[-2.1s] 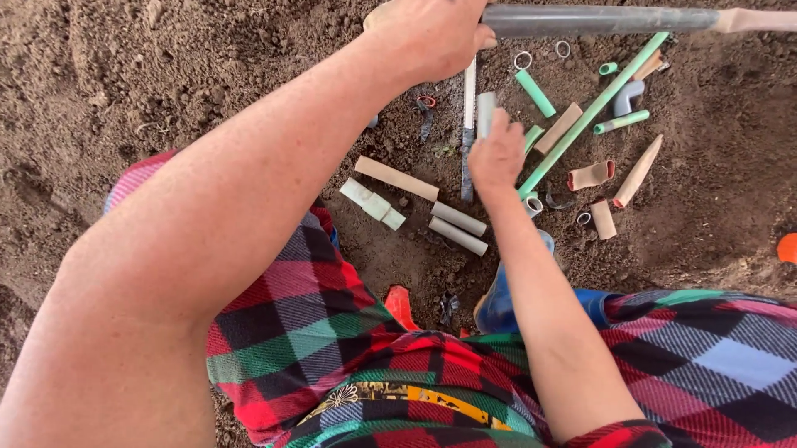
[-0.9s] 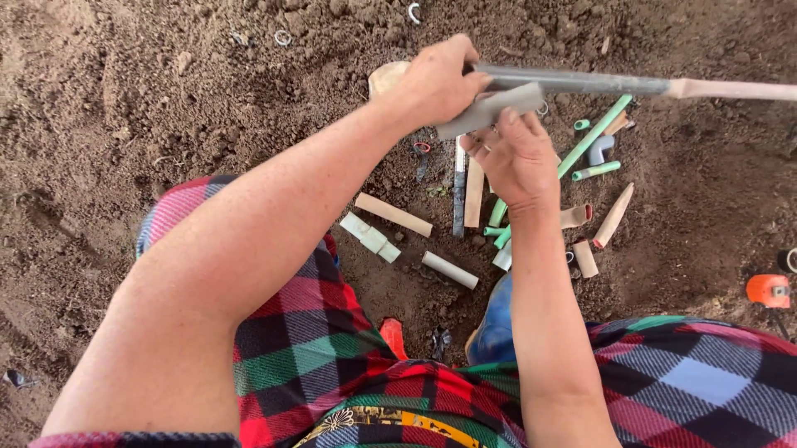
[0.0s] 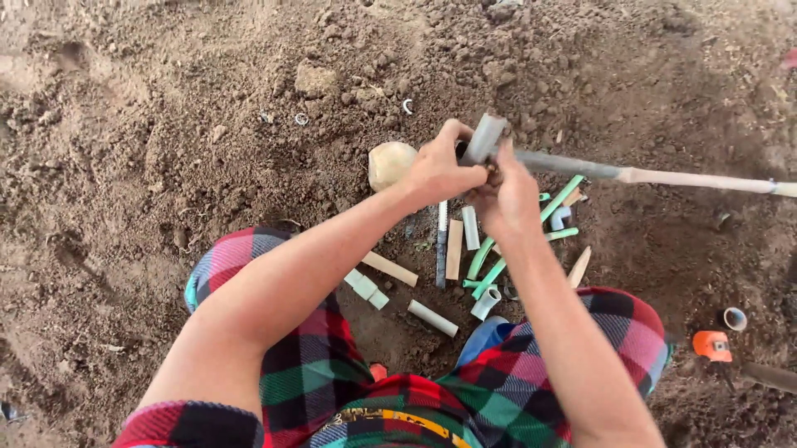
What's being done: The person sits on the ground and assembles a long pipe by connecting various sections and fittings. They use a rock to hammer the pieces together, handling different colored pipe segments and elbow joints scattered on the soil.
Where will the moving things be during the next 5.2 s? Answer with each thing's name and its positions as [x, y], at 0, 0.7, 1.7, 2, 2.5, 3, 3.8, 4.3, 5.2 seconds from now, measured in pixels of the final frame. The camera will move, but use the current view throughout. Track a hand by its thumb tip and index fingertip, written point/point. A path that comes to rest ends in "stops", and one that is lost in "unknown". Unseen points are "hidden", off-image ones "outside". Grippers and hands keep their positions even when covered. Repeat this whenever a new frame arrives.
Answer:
long dark grey pipe: [543, 162] [567, 151] [544, 166] [544, 163] [543, 161] [536, 165] [526, 165] [489, 148] [489, 148]
long tan flexible hose: [704, 180] [684, 159] [670, 164] [669, 164] [670, 160] [676, 167] [666, 161] [642, 157] [642, 157]
short grey pipe piece: [482, 141] [453, 156] [457, 166] [452, 169] [454, 166] [447, 167] [411, 172] [395, 151] [393, 92]
left hand: [483, 174]/[472, 141] [454, 164]/[448, 145] [457, 166]/[451, 175] [456, 166]/[445, 173] [454, 163]/[448, 164] [452, 178]/[446, 170] [407, 187]/[406, 168] [389, 170]/[387, 146] [369, 113]/[372, 89]
right hand: [507, 135]/[488, 150] [545, 129]/[535, 144] [501, 150]/[498, 164] [505, 146]/[501, 160] [503, 143]/[499, 158] [489, 150]/[485, 164] [468, 153]/[469, 167] [465, 188]/[463, 188] [513, 230]/[524, 216]

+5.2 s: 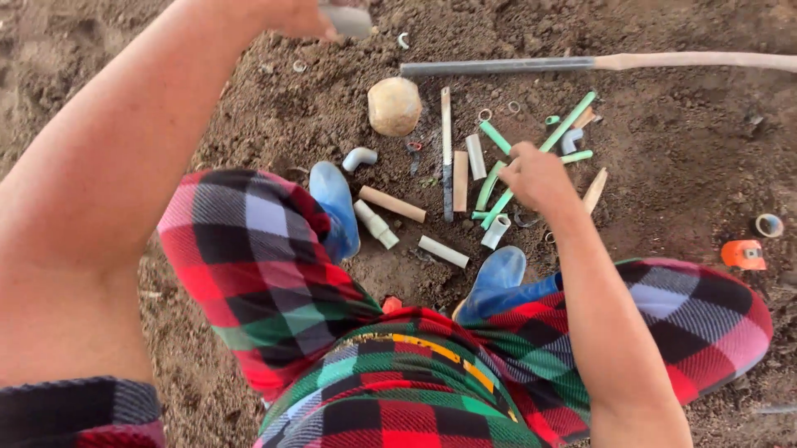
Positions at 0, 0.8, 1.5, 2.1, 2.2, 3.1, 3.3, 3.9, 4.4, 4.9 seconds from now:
long dark grey pipe: [498, 66] [498, 66] [498, 66] [498, 66] [498, 66] [488, 105] [482, 103] [479, 115] [484, 118] [488, 121]
long tan flexible hose: [697, 59] [697, 59] [697, 59] [697, 59] [697, 59] [620, 99] [616, 97] [607, 94] [606, 91] [618, 82]
short grey pipe piece: [342, 20] [303, 148] [290, 177] stops
long green pipe: [543, 149] [543, 149] [543, 149] [476, 148] [448, 140] [292, 144] [286, 152] [295, 163] [300, 161] [376, 135]
left hand: [319, 50]/[321, 19] [301, 159]/[300, 141] [368, 174]/[372, 170] [365, 173]/[372, 173] [370, 177]/[378, 178] [266, 172]/[268, 169] [261, 177]/[263, 174] [273, 181]/[276, 177] [282, 177]/[285, 172] [373, 148]/[368, 149]
right hand: [501, 174]/[515, 157] [462, 264]/[472, 255] [524, 210]/[544, 209] [448, 186]/[453, 176] [412, 189]/[418, 179] [454, 127]/[450, 108] [454, 122]/[449, 111] [463, 138]/[454, 123] [466, 142]/[459, 127] [470, 148]/[461, 129]

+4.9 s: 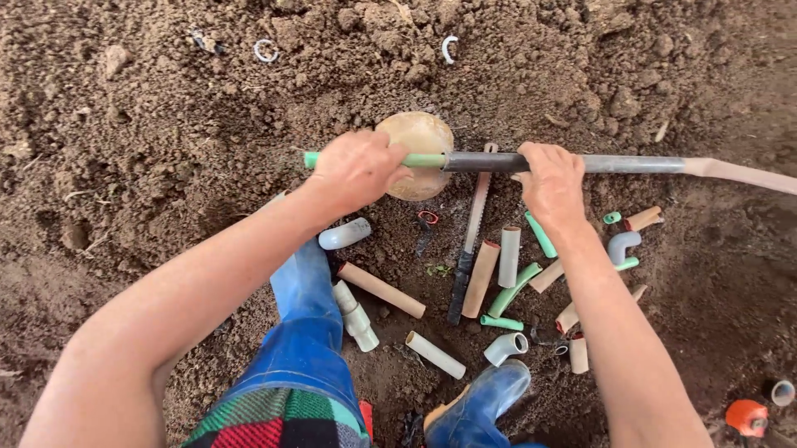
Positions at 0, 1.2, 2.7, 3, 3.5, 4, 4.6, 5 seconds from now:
long dark grey pipe: [567, 163] [569, 144] stops
long tan flexible hose: [742, 174] [736, 155] stops
long green pipe: [421, 161] [395, 148] stops
short light grey pipe piece: [509, 256] [509, 256] [338, 188] [361, 211] [409, 241] stops
straight tan hose piece: [381, 289] [381, 289] [366, 268] [402, 261] [384, 241] [385, 262] [346, 286] [356, 308]
flattened tan hose piece: [638, 294] [638, 294] [638, 294] [638, 294] [638, 294] [635, 286] [571, 273] [501, 258]
left hand: [404, 168]/[392, 159] [329, 174]/[317, 155] [353, 204]/[341, 192] [369, 233]/[360, 210] [382, 241]/[378, 215] [368, 258]/[358, 226] [363, 238]/[363, 226] [364, 220]/[362, 213]
right hand: [520, 176]/[519, 150] [525, 186]/[546, 160] [386, 295]/[389, 267] [399, 289]/[416, 265] [377, 277]/[386, 244] [616, 278]/[635, 276] [553, 283]/[557, 294] [537, 319]/[547, 286]

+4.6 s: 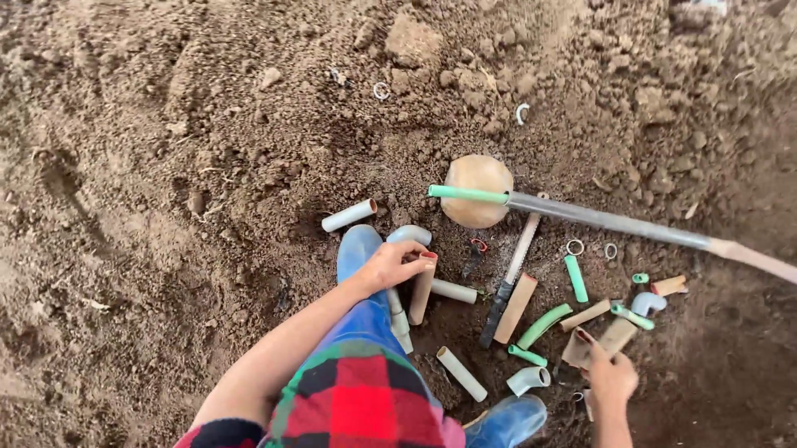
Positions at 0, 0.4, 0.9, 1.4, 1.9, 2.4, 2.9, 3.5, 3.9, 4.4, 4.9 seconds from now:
long dark grey pipe: [610, 221] [610, 221] [610, 221] [610, 221] [622, 177] [673, 262] [713, 344] [627, 321] outside outside outside
long tan flexible hose: [756, 259] [756, 259] [756, 259] [756, 259] outside outside outside outside outside outside hidden
long green pipe: [468, 194] [468, 194] [468, 194] [547, 199] [555, 250] [570, 337] outside [478, 422] [615, 379] outside [785, 424]
straight tan hose piece: [422, 289] [438, 309] [622, 439] stops
flattened tan hose piece: [615, 337] [656, 383] stops
left hand: [425, 265]/[426, 255] [429, 248]/[427, 243] [393, 222]/[383, 202] [513, 188]/[517, 160] [505, 161]/[493, 143] [535, 256]/[511, 249] [513, 363]/[502, 347] [529, 377]/[513, 361] [684, 350]/[639, 323] [707, 349]/[661, 313] [593, 310]/[575, 294]
right hand: [596, 347]/[599, 360] [580, 369]/[592, 340] [739, 389]/[750, 340] [762, 399]/[754, 358] [668, 363]/[675, 334] outside outside outside outside outside outside

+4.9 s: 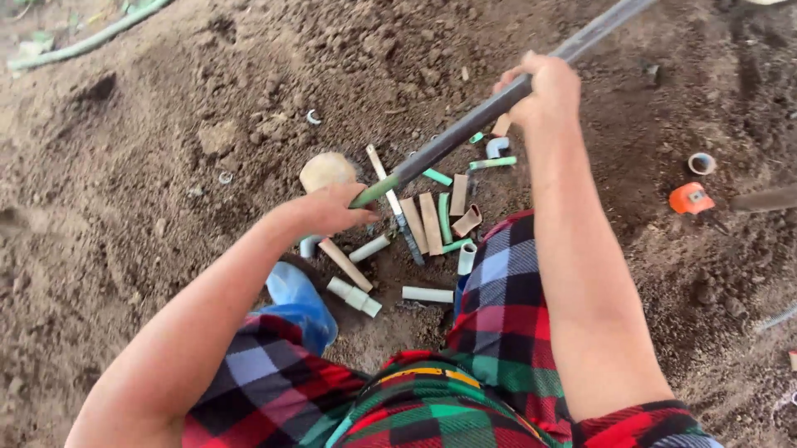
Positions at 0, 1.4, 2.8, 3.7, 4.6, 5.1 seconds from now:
long dark grey pipe: [521, 90] [454, 110] [417, 165] [313, 259] stops
long tan flexible hose: hidden [683, 31] [662, 42] [627, 68] [421, 128] [390, 136]
black rubber binding strip: hidden hidden hidden hidden [442, 126] [423, 126]
left hand: [371, 220]/[365, 220] [354, 130]/[375, 146] [382, 215]/[374, 212] [315, 193]/[307, 186] [288, 182]/[276, 171] [231, 243]/[210, 238]
right hand: [531, 62]/[529, 60] [467, 81]/[474, 92] [596, 32]/[568, 52] [524, 72]/[494, 81] [488, 127]/[483, 139] [491, 75]/[497, 74]

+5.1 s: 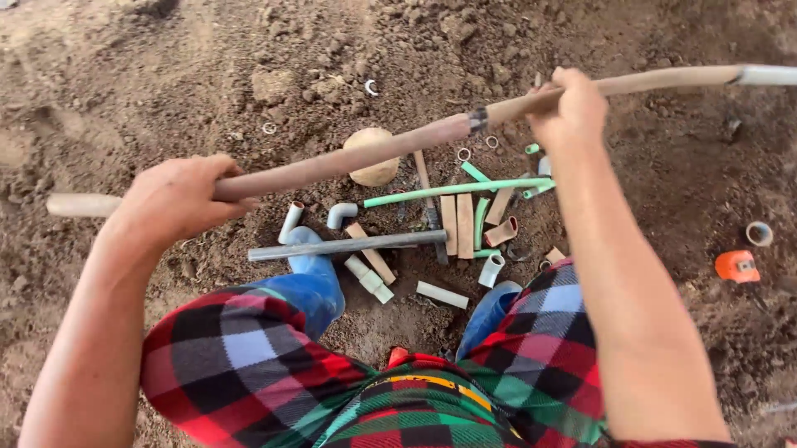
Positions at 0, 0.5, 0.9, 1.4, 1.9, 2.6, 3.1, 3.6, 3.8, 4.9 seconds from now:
long tan flexible hose: [448, 129] [390, 142] [380, 133] [371, 137] [370, 138] [377, 159] [374, 150] [385, 174] [393, 188] [372, 156]
black rubber binding strip: [478, 119] [406, 132] [402, 125] [395, 130] [396, 131] [400, 155] [398, 145] [407, 170] [414, 182] [383, 152]
left hand: [254, 209]/[234, 200] [378, 175]/[370, 166] [368, 154]/[356, 140] [361, 157]/[354, 137] [369, 159]/[352, 154] [373, 167]/[363, 170] [371, 162]/[362, 162] [371, 189]/[356, 176] [378, 206]/[371, 180] [366, 165]/[351, 167]
right hand: [563, 75]/[568, 74] [504, 54]/[497, 57] [449, 81]/[428, 117] [410, 138]/[398, 117] [403, 149]/[402, 148] [398, 187]/[384, 175] [389, 277]/[383, 253] [407, 105]/[425, 131] [385, 148]/[391, 162] [393, 149]/[387, 125]

